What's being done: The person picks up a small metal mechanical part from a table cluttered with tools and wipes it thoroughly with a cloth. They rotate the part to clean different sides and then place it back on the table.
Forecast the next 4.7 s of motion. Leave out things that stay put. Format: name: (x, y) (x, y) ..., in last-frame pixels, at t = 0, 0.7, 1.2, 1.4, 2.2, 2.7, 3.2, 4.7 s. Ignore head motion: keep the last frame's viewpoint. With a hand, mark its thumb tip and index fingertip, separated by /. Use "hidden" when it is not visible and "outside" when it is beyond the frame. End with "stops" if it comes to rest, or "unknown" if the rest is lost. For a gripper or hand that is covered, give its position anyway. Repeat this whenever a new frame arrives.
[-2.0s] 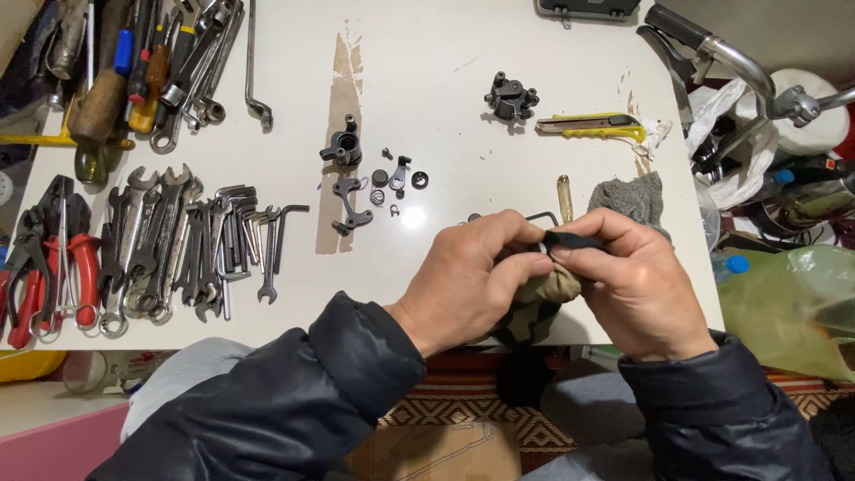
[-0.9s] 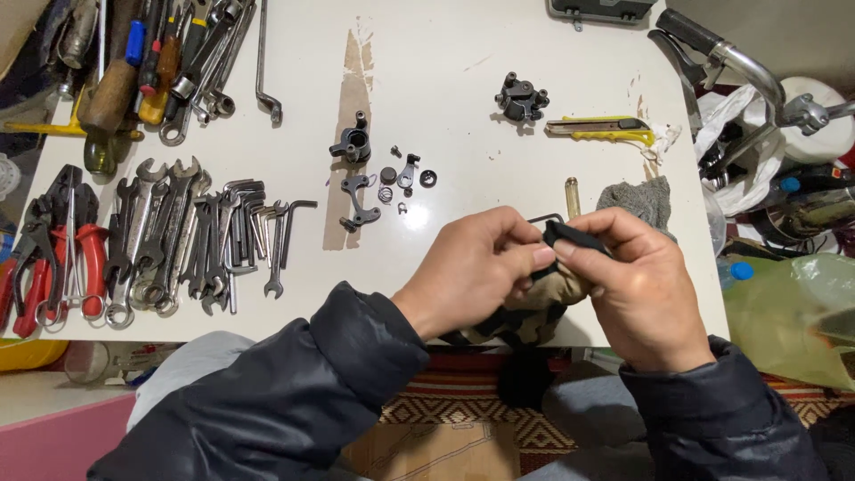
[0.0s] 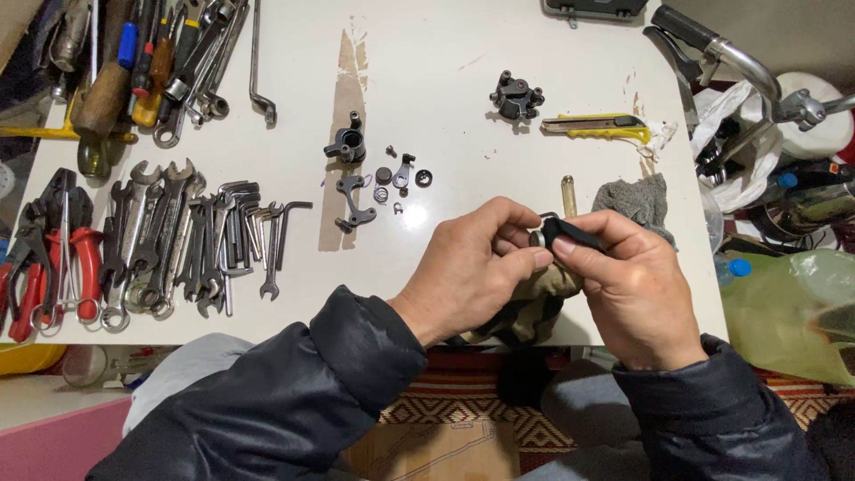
left hand: (543, 256)/(536, 230) (538, 255)/(540, 226) (536, 254)/(543, 225) (542, 256)/(544, 220) (543, 252)/(544, 229) (538, 255)/(543, 228) (542, 256)/(550, 247) (534, 244)/(537, 228)
right hand: (559, 248)/(563, 233) (556, 241)/(557, 231) (560, 241)/(563, 225) (567, 239)/(571, 224) (566, 242)/(572, 228) (563, 241)/(569, 231) (557, 255)/(567, 235) (569, 251)/(582, 223)

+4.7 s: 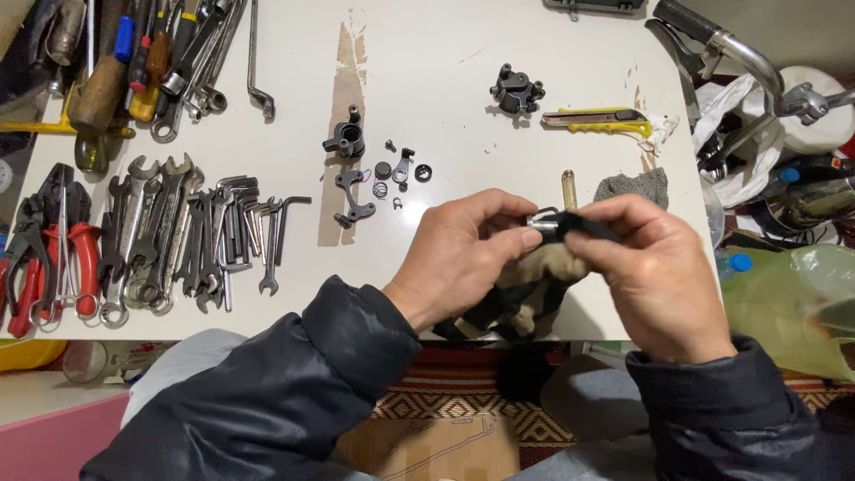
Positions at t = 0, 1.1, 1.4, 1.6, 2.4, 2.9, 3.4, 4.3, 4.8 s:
left hand: (534, 237)/(538, 221) (548, 245)/(552, 239) (544, 238)/(540, 242) (540, 234)/(536, 248) (541, 231)/(535, 250) (535, 215)/(532, 249) (538, 220)/(527, 252) (537, 209)/(528, 254) (528, 249)/(542, 244)
right hand: (569, 245)/(583, 216) (556, 263)/(567, 226) (556, 255)/(563, 240) (548, 260)/(558, 253) (551, 256)/(577, 252) (559, 252)/(555, 232) (554, 256)/(560, 233) (552, 270)/(554, 244) (556, 260)/(570, 243)

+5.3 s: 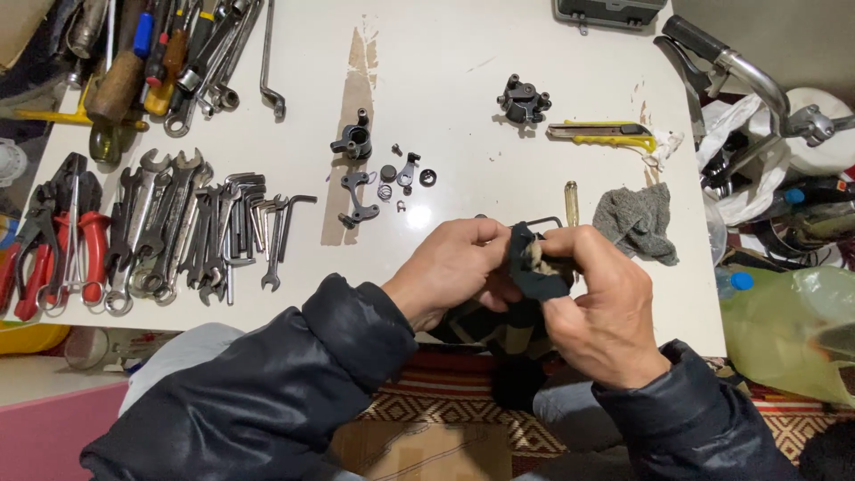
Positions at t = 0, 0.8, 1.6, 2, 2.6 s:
camouflage cloth: (526, 291) (516, 285) (511, 277) (514, 275) (523, 263)
left hand: (518, 241)/(525, 258) (502, 229)/(509, 242) (497, 219)/(500, 229) (498, 204)/(500, 220) (488, 191)/(500, 219)
right hand: (561, 295)/(546, 256) (520, 257)/(524, 229) (511, 236)/(522, 211) (516, 231)/(526, 207) (528, 215)/(542, 186)

